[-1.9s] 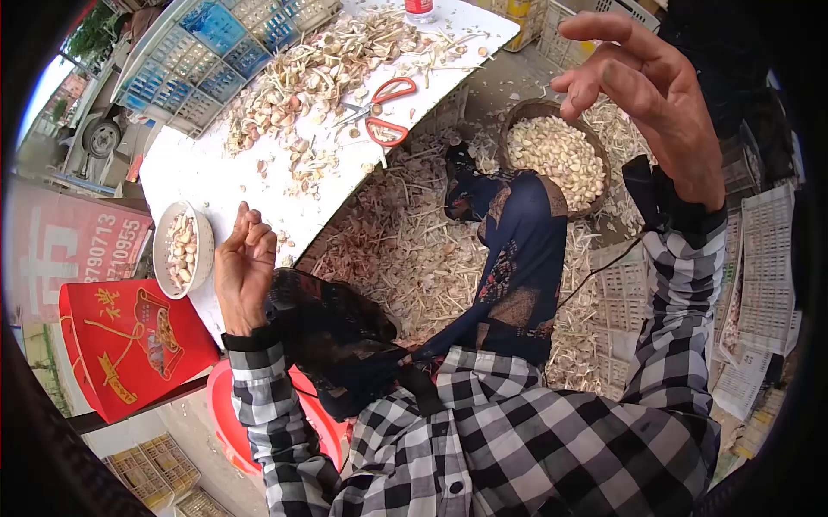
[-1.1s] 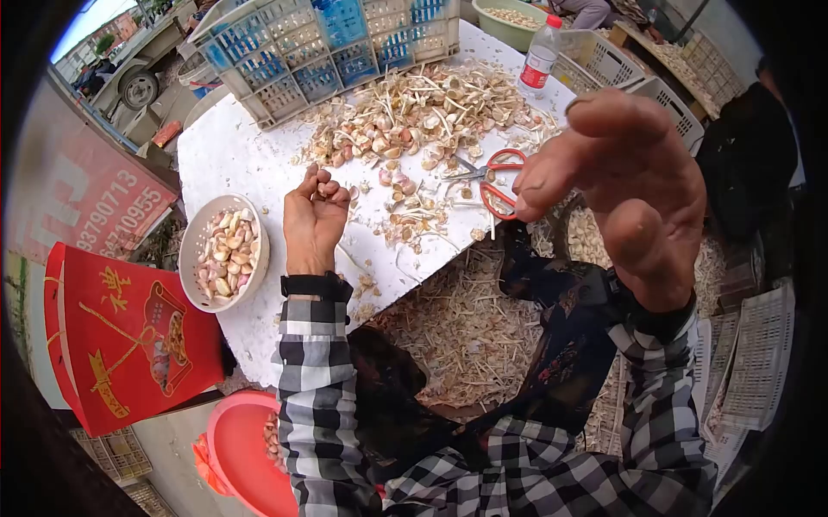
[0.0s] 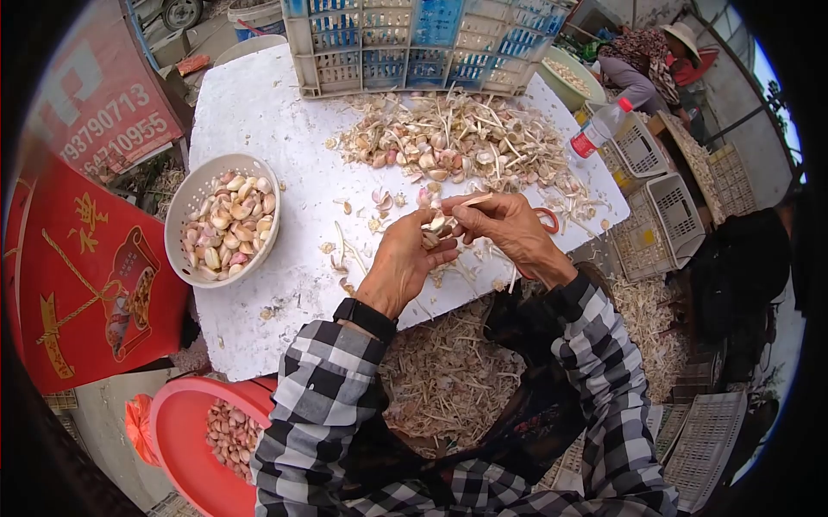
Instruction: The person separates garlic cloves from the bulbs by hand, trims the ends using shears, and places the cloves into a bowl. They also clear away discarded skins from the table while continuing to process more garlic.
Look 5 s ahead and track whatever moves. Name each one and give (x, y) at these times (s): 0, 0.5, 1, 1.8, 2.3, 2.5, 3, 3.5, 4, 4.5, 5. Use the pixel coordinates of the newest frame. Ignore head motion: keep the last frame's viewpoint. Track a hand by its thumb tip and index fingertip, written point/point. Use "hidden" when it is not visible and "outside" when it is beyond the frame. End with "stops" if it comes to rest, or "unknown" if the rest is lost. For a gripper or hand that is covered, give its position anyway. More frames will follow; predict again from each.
handful of garlic cloves: (437, 229) (397, 224) (428, 216) (438, 222) (449, 228) (449, 218) (436, 221) (392, 223) (392, 222) (395, 223) (421, 231)
left hand: (431, 213)/(442, 215) (394, 196)/(401, 192) (432, 204)/(439, 211) (440, 218)/(445, 222) (460, 220)/(457, 240) (460, 214)/(454, 231) (433, 210)/(439, 215) (402, 201)/(405, 188) (398, 195)/(404, 186) (405, 204)/(408, 189) (421, 207)/(439, 207)
right hand: (465, 209)/(452, 208) (437, 213)/(444, 198) (450, 211)/(444, 179) (449, 211)/(444, 194) (479, 186)/(466, 189) (479, 193)/(464, 195) (469, 195)/(451, 189) outside outside outside (497, 167)/(491, 165)

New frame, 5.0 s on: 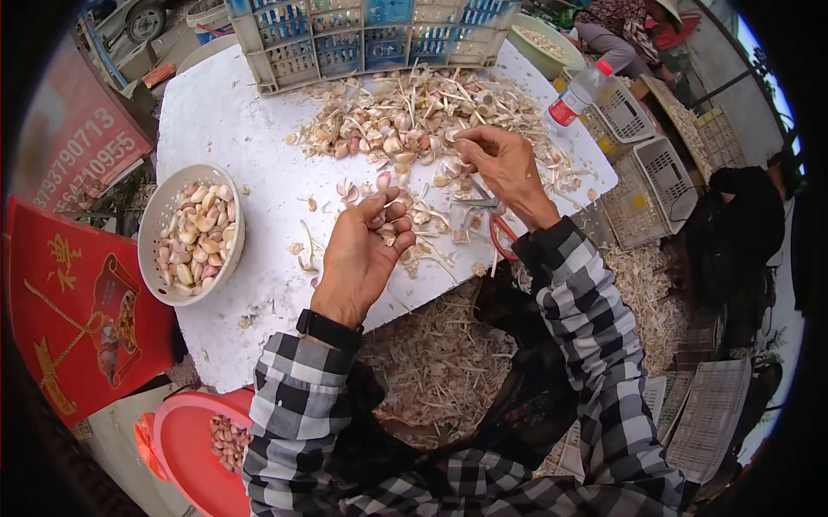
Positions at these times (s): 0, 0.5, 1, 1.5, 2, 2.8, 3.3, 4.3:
red-handled scissors: (498, 211) (498, 211) (498, 211) (502, 211) (529, 197) (461, 242) (464, 166) (430, 166)
handful of garlic cloves: (384, 224) (379, 225) (406, 225) (412, 221) (408, 218) (399, 204) (385, 218) (370, 211)
left hand: (380, 198)/(401, 195) (377, 194)/(393, 189) (411, 199)/(419, 210) (415, 191)/(424, 200) (412, 191)/(420, 195) (413, 195)/(410, 185) (386, 181)/(394, 180) (356, 181)/(373, 179)
right hand: (464, 144)/(458, 143) (455, 186)/(452, 171) (433, 210)/(426, 189) (515, 220)/(513, 201) (533, 209)/(522, 195) (446, 253)/(477, 253) (449, 170)/(458, 189) (437, 181)/(448, 171)

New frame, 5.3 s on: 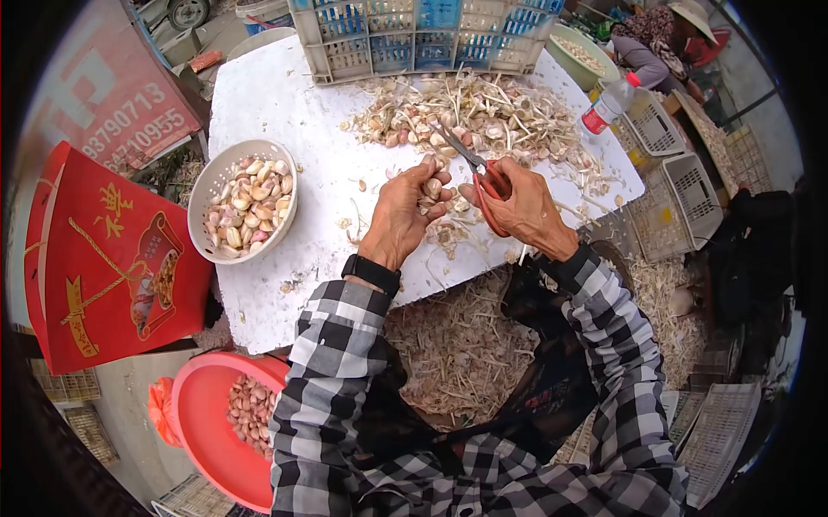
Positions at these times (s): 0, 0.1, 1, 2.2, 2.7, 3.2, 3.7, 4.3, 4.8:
red-handled scissors: (481, 174) (478, 192) (417, 148) (519, 196) (539, 200) (620, 201) (582, 229) (554, 232) (578, 190)
handful of garlic cloves: (432, 185) (431, 186) (380, 178) hidden hidden hidden hidden hidden hidden
clump of garlic skins and stems: (453, 227) (453, 227) (453, 227) (453, 227) (453, 227) (465, 224) (513, 214) hidden hidden
left hand: (429, 160)/(440, 166) (426, 159)/(439, 167) (370, 149)/(379, 151) (407, 171)/(399, 152) (383, 208)/(372, 191) (454, 188)/(442, 174) (507, 219)/(508, 198) (540, 283)/(533, 278) (421, 163)/(433, 162)
right hand: (470, 189)/(495, 185) (468, 206)/(494, 200) (429, 171)/(435, 158) (527, 216)/(532, 204) (554, 218)/(562, 210) (622, 213)/(628, 213) (594, 245)/(603, 245) (576, 245)/(582, 238) (524, 152)/(518, 146)

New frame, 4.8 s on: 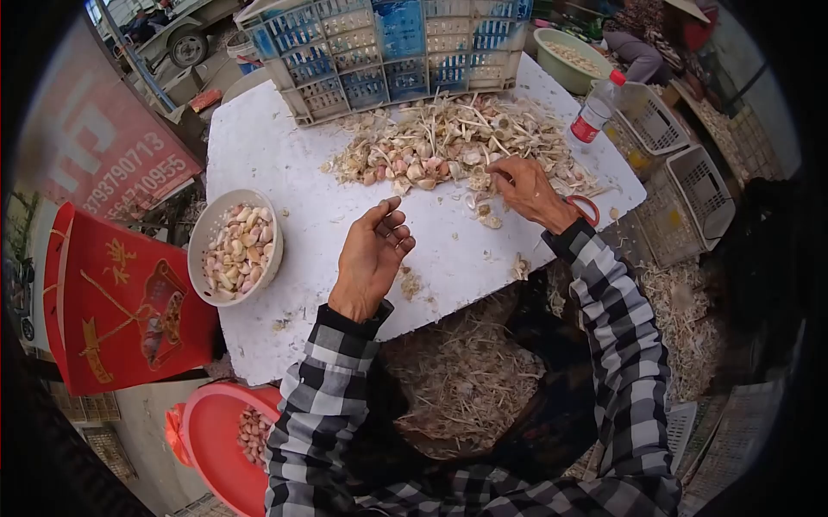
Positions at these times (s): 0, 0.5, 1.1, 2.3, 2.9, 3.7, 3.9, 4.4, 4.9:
red-handled scissors: (576, 208) (576, 208) (576, 208) (576, 208) (576, 208) (563, 206) (552, 216) (493, 263) (521, 224)
handful of garlic cloves: hidden hidden hidden (350, 227) (368, 238) (422, 226) (425, 224) (435, 242) (436, 235)
left hand: (384, 205)/(397, 202) (353, 201)/(365, 196) (398, 212)/(414, 225) (342, 207)/(348, 210) (359, 214)/(369, 214) (424, 213)/(430, 220) (430, 213)/(432, 223) (454, 242)/(450, 250) (456, 242)/(455, 254)
right hand: (500, 177)/(494, 171) (459, 204)/(449, 194) (424, 229)/(415, 214) (418, 286)/(412, 272) (393, 201)/(396, 190) (574, 217)/(573, 197) (562, 237)/(563, 209) (479, 280)/(491, 252) (503, 224)/(502, 241)

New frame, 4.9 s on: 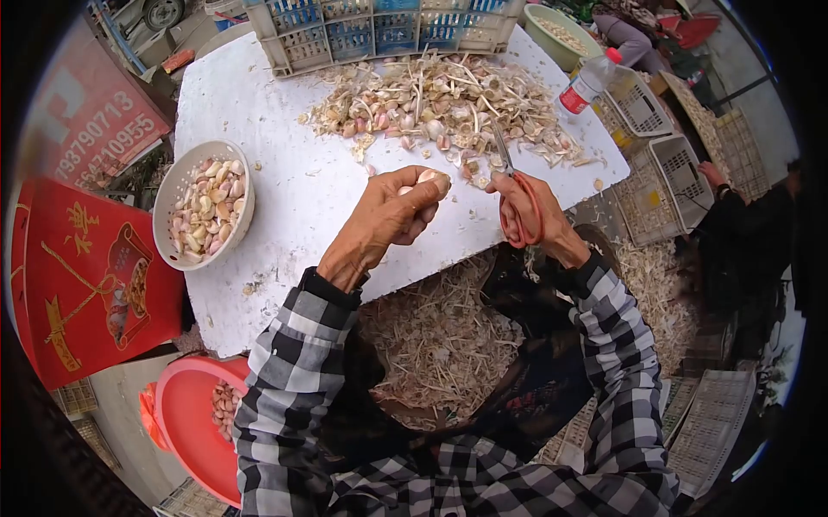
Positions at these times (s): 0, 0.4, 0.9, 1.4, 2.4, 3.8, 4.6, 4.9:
red-handled scissors: (511, 184) (466, 164) (464, 170) (469, 173) (478, 169) (472, 202) (439, 178) (458, 189)
handful of garlic cloves: (428, 185) (391, 198) (421, 201) (418, 203) (432, 201) (406, 173) (413, 195) (419, 201)
left hand: (452, 193)/(448, 207) (393, 168)/(404, 168) (419, 176)/(435, 179) (428, 168)/(439, 172) (444, 170)/(449, 172) (430, 161)/(429, 168) (417, 156)/(435, 172) (431, 173)/(438, 177)
right hand: (496, 180)/(492, 198) (455, 167)/(465, 151) (436, 174)/(439, 155) (442, 177)/(449, 152) (460, 176)/(467, 150) (454, 205)/(465, 205) (454, 187)/(439, 158) (454, 199)/(455, 169)

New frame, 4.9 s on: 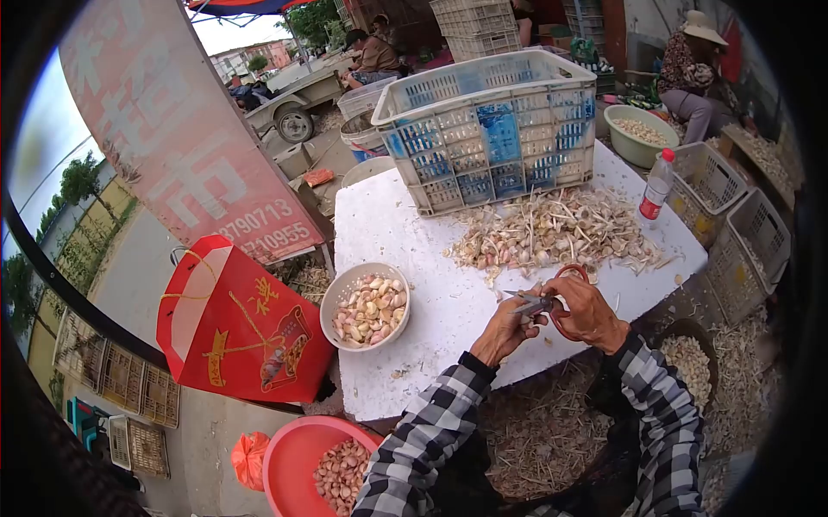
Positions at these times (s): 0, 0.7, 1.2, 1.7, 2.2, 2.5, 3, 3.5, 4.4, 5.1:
red-handled scissors: (550, 304) (577, 291) (560, 311) (555, 314) (580, 295) (618, 286) (643, 287) stops
handful of garlic cloves: (529, 314) (531, 300) (528, 298) (519, 295) hidden hidden hidden hidden hidden hidden
left hand: (537, 294)/(542, 297) (538, 282)/(540, 280) (532, 284)/(531, 279) (521, 289)/(522, 285) (384, 277)/(365, 267) (516, 276)/(519, 276) (493, 277)/(500, 276) (476, 278)/(487, 277) (461, 276)/(470, 271) (460, 276)/(469, 272)
right hand: (551, 311)/(549, 291) (565, 287)/(576, 272) (552, 313)/(562, 309) (540, 312)/(550, 327) (569, 295)/(573, 300) (617, 296)/(621, 280) (569, 256)/(564, 249) (515, 300)/(510, 280) (543, 266)/(539, 262) (518, 280)/(519, 278)

